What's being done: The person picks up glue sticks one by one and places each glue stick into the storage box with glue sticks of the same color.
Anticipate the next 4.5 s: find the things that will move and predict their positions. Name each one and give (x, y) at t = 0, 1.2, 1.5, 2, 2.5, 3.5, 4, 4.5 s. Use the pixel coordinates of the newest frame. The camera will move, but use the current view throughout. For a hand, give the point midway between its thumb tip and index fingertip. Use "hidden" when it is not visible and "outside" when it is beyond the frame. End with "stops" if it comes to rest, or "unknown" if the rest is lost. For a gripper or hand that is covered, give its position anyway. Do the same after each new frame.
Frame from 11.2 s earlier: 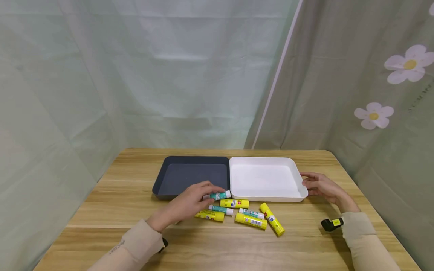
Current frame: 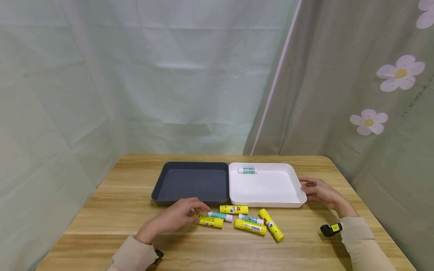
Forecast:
yellow glue stick: (209, 221) (209, 227) (208, 227) (209, 225) (209, 223) (206, 215) (204, 205) (201, 193)
left hand: (198, 217) (199, 231) (199, 231) (198, 227) (199, 225) (196, 215) (193, 205) (190, 194)

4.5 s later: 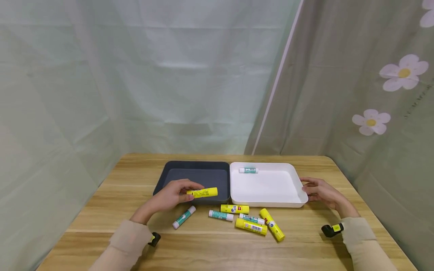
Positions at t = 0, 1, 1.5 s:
yellow glue stick: (202, 193) (203, 173) (202, 166)
left hand: (191, 193) (192, 173) (191, 166)

